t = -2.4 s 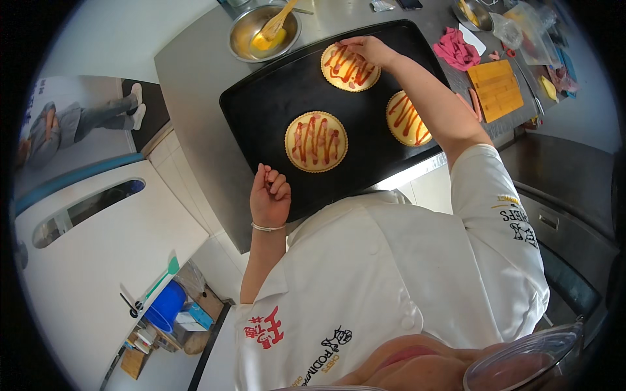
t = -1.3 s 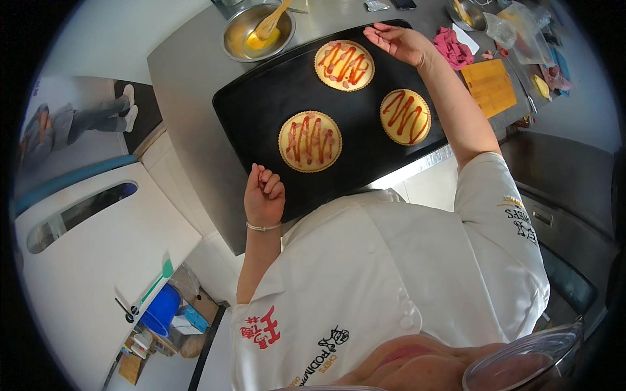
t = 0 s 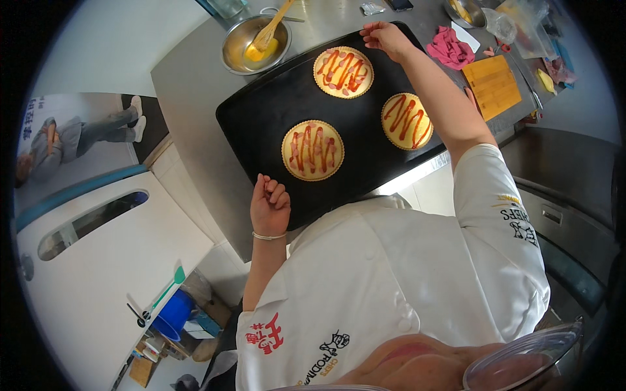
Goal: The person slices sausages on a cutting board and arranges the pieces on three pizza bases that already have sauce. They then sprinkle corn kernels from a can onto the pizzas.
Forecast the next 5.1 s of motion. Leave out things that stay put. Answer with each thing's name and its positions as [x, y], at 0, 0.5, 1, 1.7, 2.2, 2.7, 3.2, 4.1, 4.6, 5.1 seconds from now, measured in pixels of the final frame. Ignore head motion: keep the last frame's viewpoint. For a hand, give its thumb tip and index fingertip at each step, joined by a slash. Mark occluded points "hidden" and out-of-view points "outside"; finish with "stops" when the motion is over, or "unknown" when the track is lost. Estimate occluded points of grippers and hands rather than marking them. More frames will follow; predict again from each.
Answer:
handful of sausage slices: [266, 190] [266, 187] [270, 185] [300, 178] [310, 173] [278, 180] [271, 182] [299, 184] [296, 183] [302, 182]
left hand: [259, 174]/[266, 180] [259, 174]/[265, 178] [263, 171]/[269, 177] [304, 174]/[306, 170] [298, 170]/[307, 167] [269, 173]/[276, 171] [263, 179]/[272, 172] [299, 183]/[301, 180] [293, 182]/[294, 178] [301, 182]/[299, 179]
right hand: [367, 29]/[363, 27] [321, 60]/[318, 59] [352, 58]/[342, 50] [307, 185]/[307, 176] [335, 112]/[333, 115] [372, 66]/[368, 61] [347, 116]/[346, 113] [337, 130]/[334, 122] [334, 127]/[332, 121] [336, 170]/[328, 168]

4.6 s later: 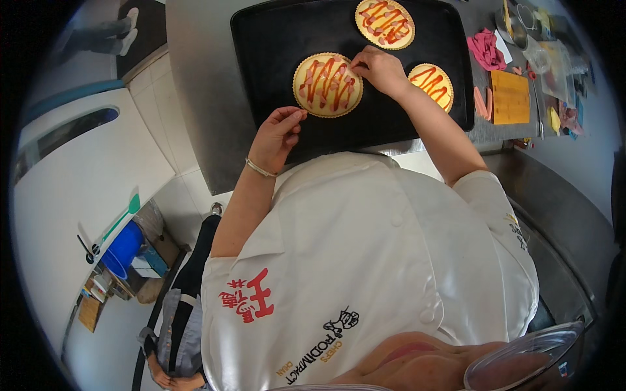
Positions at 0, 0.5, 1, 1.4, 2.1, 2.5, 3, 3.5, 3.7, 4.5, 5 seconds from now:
handful of sausage slices: [300, 114] [307, 115] [304, 110] [286, 114] [314, 124] [285, 122] [299, 121] [315, 121] [308, 118] [302, 128] [301, 122]
left hand: [298, 111]/[299, 109] [306, 115]/[304, 111] [301, 110]/[306, 105] [282, 111]/[288, 106] [312, 124]/[313, 119] [286, 120]/[290, 110] [308, 123]/[317, 119] [313, 119]/[320, 116] [304, 119]/[310, 115] [309, 124]/[314, 118] [299, 118]/[306, 115]
right hand: [355, 70]/[355, 64] [345, 113]/[338, 108] [343, 94]/[339, 87] [338, 95]/[336, 89] [317, 132]/[313, 125] [303, 73]/[304, 69] [313, 134]/[309, 121] [338, 88]/[338, 82] [331, 54]/[328, 51] [357, 106]/[356, 103] [398, 46]/[398, 45]

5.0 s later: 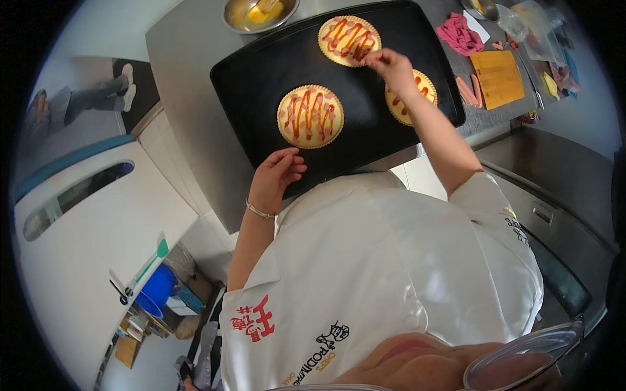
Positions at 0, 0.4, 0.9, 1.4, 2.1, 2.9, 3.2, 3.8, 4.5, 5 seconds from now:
stainless steel fridge door: hidden hidden hidden hidden hidden hidden hidden [413, 124] [387, 131] [368, 194]
handful of sausage slices: [292, 157] [294, 145] [307, 138] [294, 146] [292, 153] [344, 29] hidden hidden hidden hidden
left hand: [289, 155]/[296, 150] [288, 149]/[295, 143] [299, 138]/[309, 138] [294, 144]/[299, 140] [294, 150]/[297, 144] [350, 35]/[343, 33] [330, 35]/[328, 32] [375, 222]/[362, 221] [421, 226]/[412, 225] [394, 227]/[378, 232]
right hand: [368, 60]/[367, 59] [352, 35]/[352, 29] [313, 138]/[309, 132] [329, 27]/[329, 23] [356, 63]/[359, 61] [438, 88]/[437, 83] [467, 80]/[465, 76] [462, 133]/[453, 120] [447, 132]/[443, 123] [420, 158]/[414, 150]

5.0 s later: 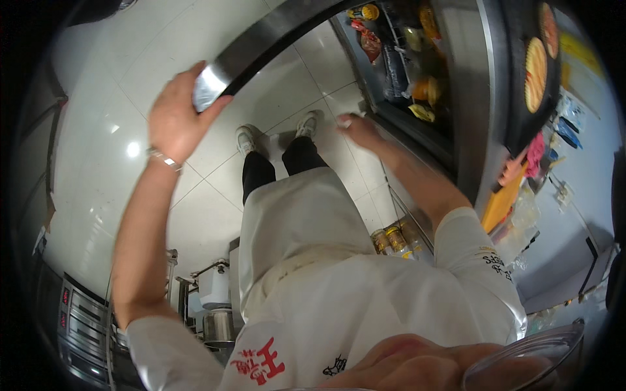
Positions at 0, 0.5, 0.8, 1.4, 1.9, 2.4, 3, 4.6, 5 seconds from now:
green can of corn: [368, 13] [375, 17] [377, 18] [515, 383] [322, 371] [171, 314] [399, 383] hidden hidden
stainless steel fridge door: [269, 41] [266, 33] [273, 28] [302, 26] [371, 40] [371, 40] [371, 40] hidden hidden
left hand: [225, 96]/[203, 64] [195, 102]/[162, 69] [198, 100]/[172, 68] [260, 110]/[234, 82] unknown
right hand: [334, 130]/[339, 119] [361, 26]/[366, 28] [371, 27]/[377, 27] [442, 260]/[466, 268] unknown

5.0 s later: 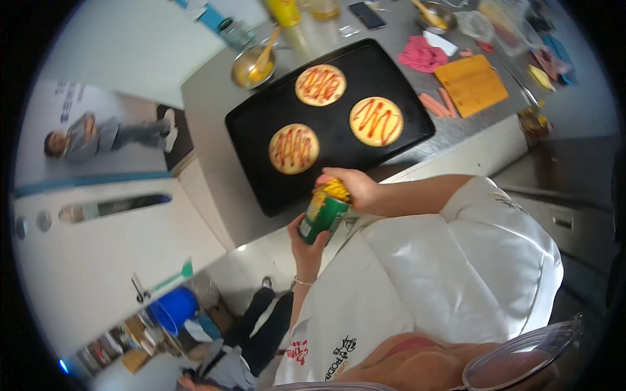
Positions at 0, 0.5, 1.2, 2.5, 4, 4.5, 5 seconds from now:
green can of corn: [324, 214] [418, 92] [419, 51] [412, 84] [302, 193] [338, 164] [386, 124]
handful of corn kernels: [335, 188] hidden hidden [421, 58] [325, 86] [319, 85] [319, 85]
left hand: [327, 231]/[303, 216] [419, 98]/[400, 88] [425, 56]/[403, 50] [430, 89]/[401, 63] [326, 188]/[289, 174] [367, 165]/[330, 147] [412, 127]/[375, 111]
right hand: [325, 168]/[320, 181] [425, 67]/[419, 69] [410, 51]/[406, 53] [420, 48]/[412, 47] [324, 73]/[312, 75] [400, 53]/[396, 50] [403, 36]/[399, 32]

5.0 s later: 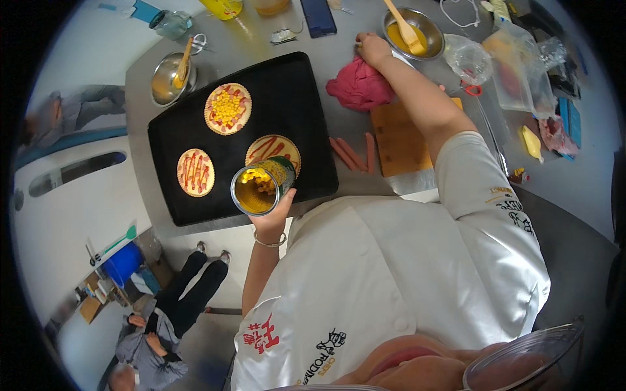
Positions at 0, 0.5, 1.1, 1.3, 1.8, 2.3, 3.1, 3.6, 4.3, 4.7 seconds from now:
green can of corn: [262, 186] [299, 133] [342, 92] [355, 90] [357, 91] [343, 92] [305, 113] [196, 203] [162, 217] [161, 192]
handful of corn kernels: hidden hidden hidden hidden hidden [365, 79] [376, 81] [297, 105] [205, 165] [209, 164]
left hand: [294, 191]/[254, 169] [320, 141]/[289, 112] [332, 112]/[345, 71] [348, 103]/[362, 70] [341, 105]/[347, 73] [339, 113]/[327, 79] [327, 132]/[288, 104] [219, 202]/[192, 200] [174, 214]/[156, 219] [172, 193]/[155, 196]
right hand: [360, 46]/[358, 39] [356, 79]/[345, 81] [353, 64]/[343, 72] [356, 73]/[342, 77] [359, 75]/[348, 75] [373, 67]/[365, 62] [378, 67]/[371, 65] [290, 89]/[279, 94] [200, 152]/[196, 151] [207, 154]/[204, 151]

